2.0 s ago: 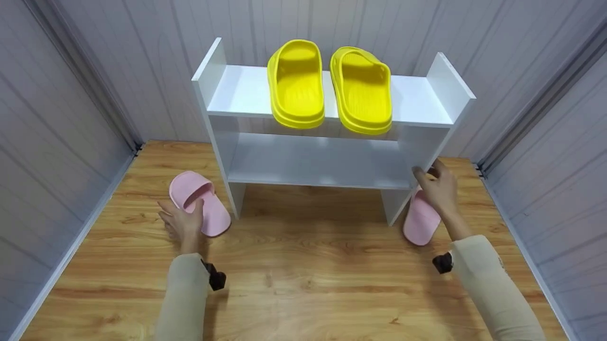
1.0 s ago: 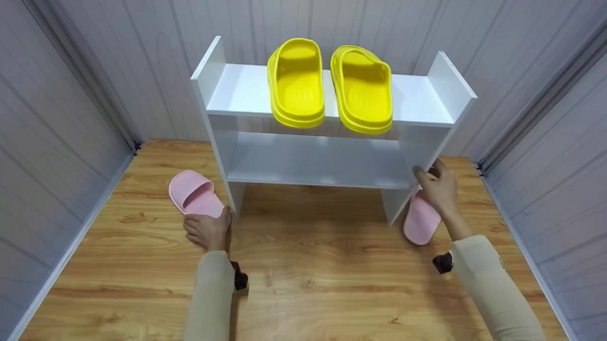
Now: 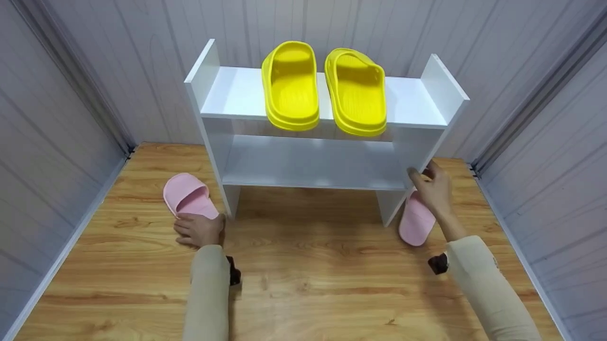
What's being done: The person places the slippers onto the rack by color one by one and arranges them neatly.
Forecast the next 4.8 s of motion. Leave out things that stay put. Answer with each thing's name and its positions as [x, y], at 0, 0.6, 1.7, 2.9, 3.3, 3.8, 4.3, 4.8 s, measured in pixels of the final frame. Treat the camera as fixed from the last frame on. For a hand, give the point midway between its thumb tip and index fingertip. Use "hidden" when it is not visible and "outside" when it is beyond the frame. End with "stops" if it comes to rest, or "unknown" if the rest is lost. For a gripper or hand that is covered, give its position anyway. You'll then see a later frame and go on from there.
pink slipper: [193, 203] [189, 204] [184, 202] [177, 225] [174, 235] [196, 244] [227, 226] [245, 203]
left hand: [196, 212] [187, 213] [175, 209] [154, 233] [152, 241] [172, 249] [198, 235] [217, 215]

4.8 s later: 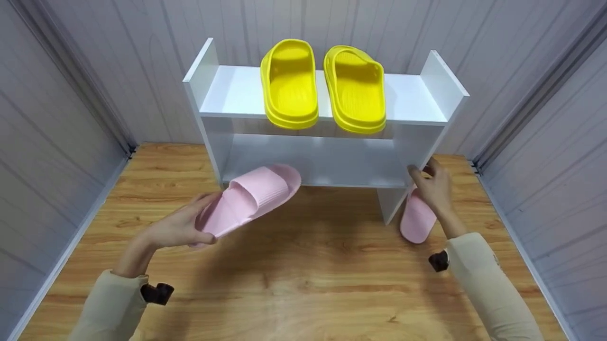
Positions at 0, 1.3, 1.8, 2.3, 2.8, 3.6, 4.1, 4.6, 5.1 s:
pink slipper: [246, 202] [264, 172] [262, 171] [260, 174] [268, 170] [278, 165] stops
left hand: [217, 214] [250, 187] [247, 185] [233, 199] [248, 194] [267, 187] [271, 184] [258, 171] [208, 140]

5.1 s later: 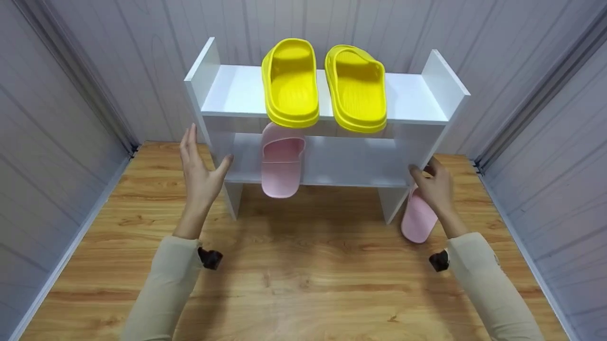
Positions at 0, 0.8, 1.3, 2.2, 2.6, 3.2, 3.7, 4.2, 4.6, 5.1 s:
pink slipper: [420, 211] [420, 211] [420, 211] [420, 211] [422, 210] [423, 210] [426, 212] [430, 212] [436, 210] [442, 211]
right hand: [411, 160] [412, 160] [429, 161] [430, 201] [424, 206] [422, 209] [425, 209] [430, 208] [436, 205] [442, 207]

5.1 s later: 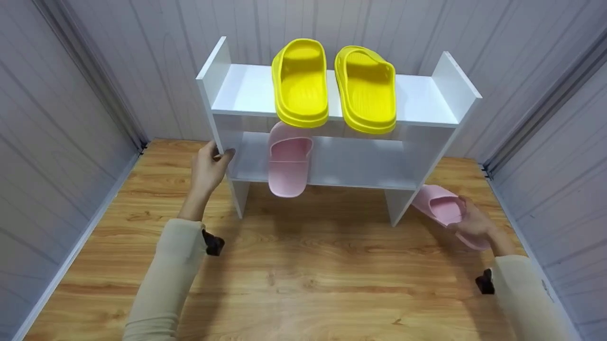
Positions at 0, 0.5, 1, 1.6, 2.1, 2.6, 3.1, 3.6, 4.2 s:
pink slipper: [450, 214] [452, 224] [453, 237] [434, 244] [408, 238] [391, 214] [390, 190] [386, 182] [380, 176]
right hand: [450, 210] [455, 221] [458, 233] [440, 241] [420, 236] [407, 217] [402, 197] [393, 191] [385, 182]

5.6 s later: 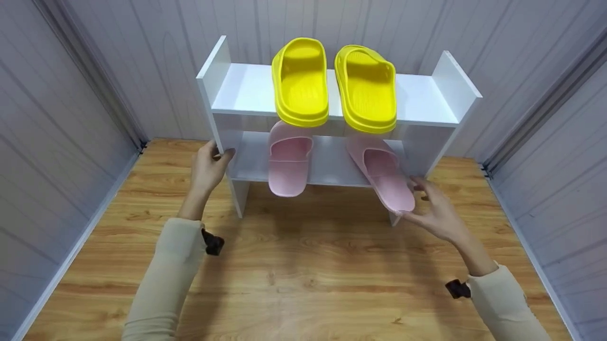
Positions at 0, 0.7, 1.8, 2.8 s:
pink slipper: [382, 173] [379, 173] [357, 163] [351, 160]
right hand: [401, 194] [399, 200] [373, 188] [372, 183]

